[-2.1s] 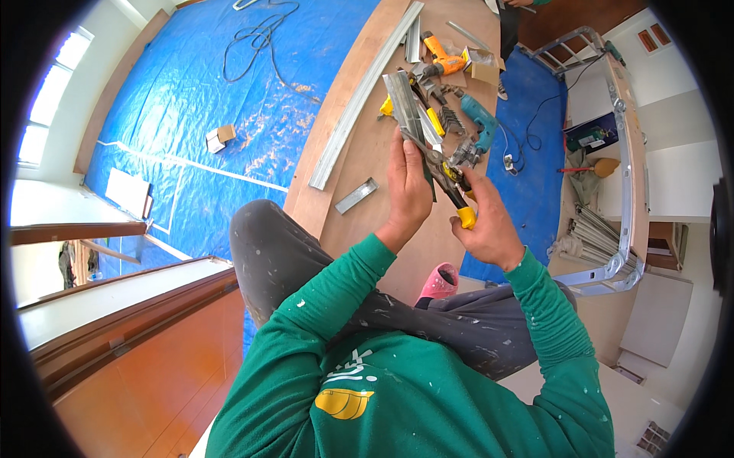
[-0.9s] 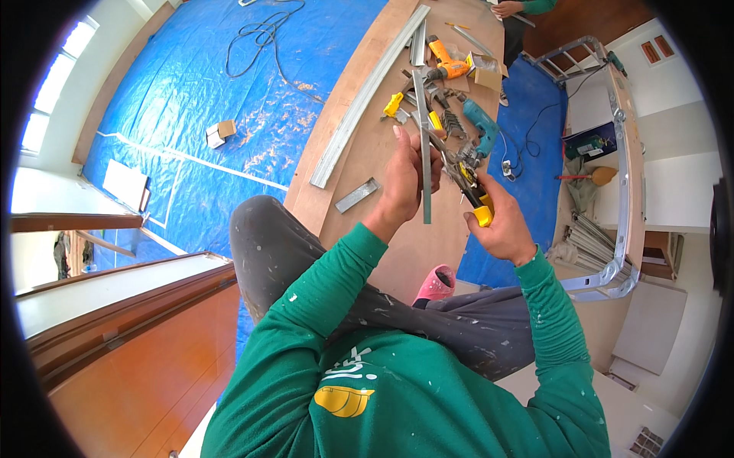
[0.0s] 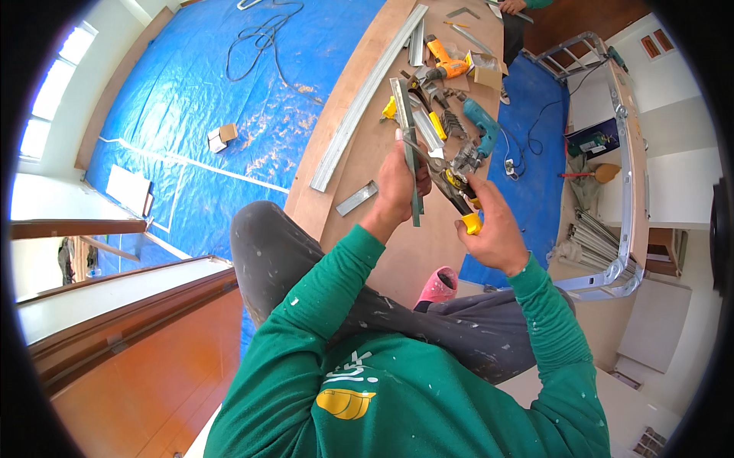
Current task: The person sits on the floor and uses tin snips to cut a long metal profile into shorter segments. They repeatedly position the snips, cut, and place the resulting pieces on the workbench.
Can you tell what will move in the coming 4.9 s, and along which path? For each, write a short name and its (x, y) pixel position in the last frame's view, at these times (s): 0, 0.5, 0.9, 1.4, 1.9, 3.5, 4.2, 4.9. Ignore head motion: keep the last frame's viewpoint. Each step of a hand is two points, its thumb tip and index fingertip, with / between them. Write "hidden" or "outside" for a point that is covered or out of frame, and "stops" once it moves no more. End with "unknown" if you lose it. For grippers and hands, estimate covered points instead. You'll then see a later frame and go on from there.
yellow-handled tin snips: (452, 183) (461, 177) (461, 179) (462, 179) (452, 176) (474, 171) (465, 175) (458, 179)
left hand: (397, 136)/(424, 155) (393, 129)/(419, 163) (391, 127)/(421, 163) (394, 131)/(422, 163) (386, 131)/(411, 157) (436, 161)/(426, 157) (415, 171)/(428, 157) (415, 174)/(433, 159)
right hand: (463, 220)/(468, 176) (474, 216)/(480, 173) (473, 217)/(476, 173) (480, 217)/(483, 172) (476, 219)/(477, 171) (491, 217)/(500, 166) (482, 220)/(495, 162) (475, 225)/(489, 169)

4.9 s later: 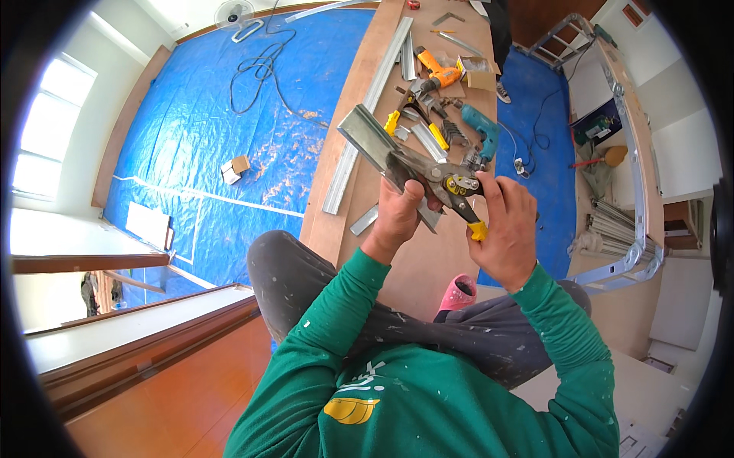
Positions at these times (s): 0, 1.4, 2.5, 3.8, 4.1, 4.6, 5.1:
yellow-handled tin snips: (454, 185) (450, 182) (464, 174) (460, 177) (458, 181) (464, 188) (462, 193)
left hand: (406, 188)/(428, 170) (401, 160)/(418, 171) (406, 162)/(436, 168) (400, 157)/(422, 176) (403, 161)/(410, 178) (419, 163)/(427, 176) (426, 168)/(425, 179)
right hand: (478, 228)/(481, 171) (473, 220)/(473, 172) (493, 213)/(489, 157) (485, 215)/(482, 162) (480, 224)/(482, 171) (482, 229)/(483, 181) (481, 238)/(473, 187)

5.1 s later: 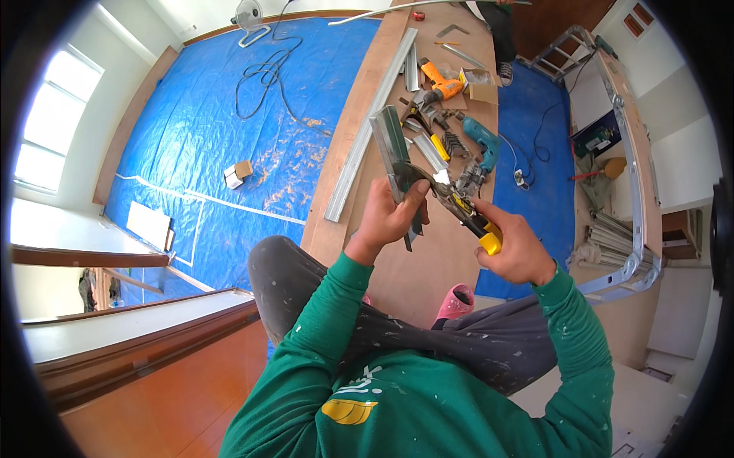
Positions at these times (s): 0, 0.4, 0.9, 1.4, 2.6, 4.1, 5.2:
galvanized metal profile piece: (398, 172) (401, 179) (417, 173) (418, 173) (421, 183) stops
left hand: (427, 181)/(425, 192) (427, 195)/(425, 202) (433, 185)/(430, 188) (427, 184)/(417, 190) (422, 203)/(416, 196) (420, 205)/(416, 195) (424, 202)/(418, 205)
right hand: (480, 250)/(472, 201) (485, 258)/(470, 212) (478, 237)/(479, 195) (489, 238)/(481, 200) (481, 245)/(478, 226) (466, 249)/(476, 239) (466, 240)/(481, 233)

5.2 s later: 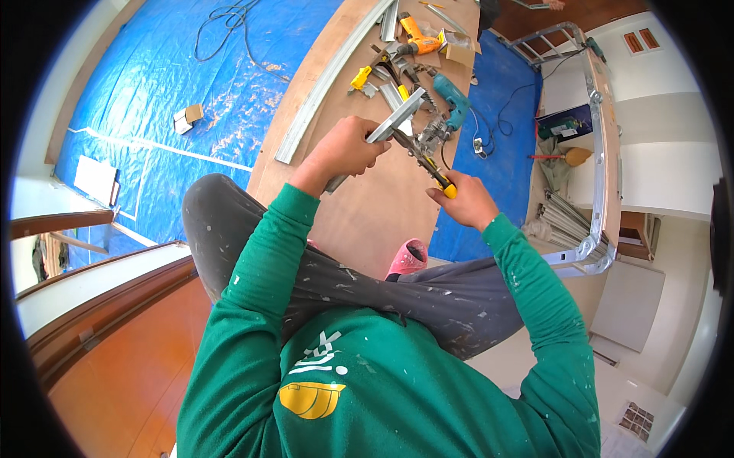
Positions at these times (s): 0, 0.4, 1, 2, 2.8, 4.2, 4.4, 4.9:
yellow-handled tin snips: (428, 161) (424, 161) (381, 161) (379, 164) (362, 179) (362, 172) (359, 170) (380, 122)
galvanized metal profile piece: (382, 131) (381, 129) (358, 133) (358, 133) (358, 133) (395, 105) (434, 95) (504, 93)
left hand: (389, 144)/(382, 148) (389, 142)/(379, 140) (395, 172)/(386, 177) (394, 180)/(382, 184) (382, 197)/(377, 206) (366, 101)/(357, 101) (401, 97)/(387, 100) (464, 85)/(453, 95)
right hand: (428, 191)/(444, 187) (422, 191)/(443, 193) (374, 183)/(385, 193) (366, 184)/(371, 193) (353, 196)/(363, 209) (352, 190)/(367, 193) (347, 185)/(360, 190) (358, 133)/(371, 144)

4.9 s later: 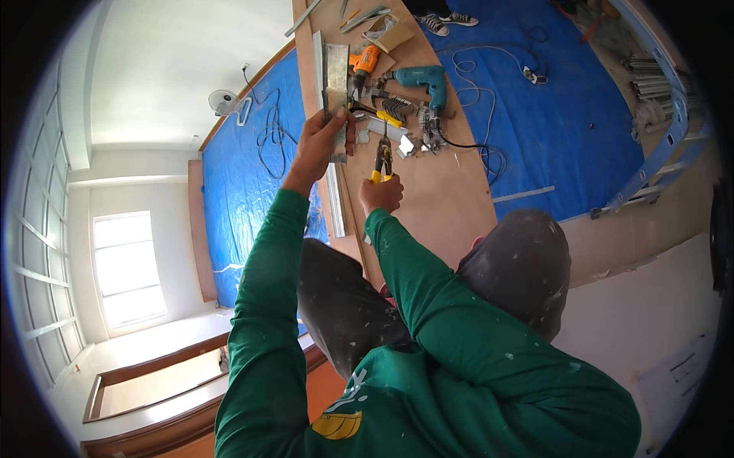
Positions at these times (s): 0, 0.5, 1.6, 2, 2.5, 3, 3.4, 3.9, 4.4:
yellow-handled tin snips: (383, 158) (381, 131) (417, 153) (391, 151) (317, 63) (352, 122) (356, 131) (359, 128) (362, 127)
galvanized metal profile piece: (336, 101) (307, 116) (229, 163) (227, 166) (225, 189) (242, 212) (247, 213) (241, 216) (241, 217)
left hand: (344, 109)/(354, 120) (334, 119)/(343, 122) (268, 149)/(270, 148) (266, 156)/(260, 147) (269, 170)/(266, 153) (284, 191)/(283, 159) (291, 192)/(291, 159) stops
right hand: (371, 182)/(393, 178) (370, 157)/(380, 150) (411, 176)/(433, 163) (391, 176)/(405, 150) (367, 80)/(311, 43) (406, 108)/(322, 96) (404, 117)/(333, 104) (406, 112)/(333, 103) (410, 117)/(335, 105)

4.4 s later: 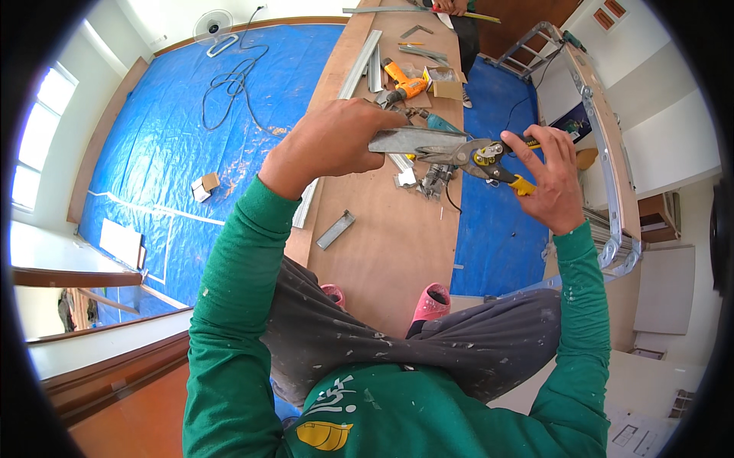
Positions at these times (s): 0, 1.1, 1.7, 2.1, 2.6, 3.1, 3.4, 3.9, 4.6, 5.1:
yellow-handled tin snips: (487, 158) (482, 171) (472, 189) (476, 176) (475, 173) (475, 172) (478, 168) (479, 167) (482, 174) (478, 173)
galvanized metal profile piece: (388, 141) (392, 153) (394, 174) (396, 166) (399, 167) (398, 168) (398, 164) (400, 163) (406, 168) (406, 170)
left hand: (372, 150)/(401, 124) (371, 161)/(403, 136) (373, 181)/(404, 157) (376, 176)/(402, 152) (379, 172)/(403, 150) (377, 175)/(403, 151) (378, 171)/(404, 147) (382, 169)/(407, 143) (389, 173)/(415, 149) (391, 175)/(414, 155)
right hand: (518, 178)/(505, 134) (508, 187)/(499, 148) (506, 204)/(488, 169) (509, 192)/(489, 154) (507, 185)/(489, 146) (506, 183)/(488, 142) (509, 179)/(492, 139) (509, 181)/(494, 140) (513, 185)/(499, 152) (511, 190)/(495, 151)

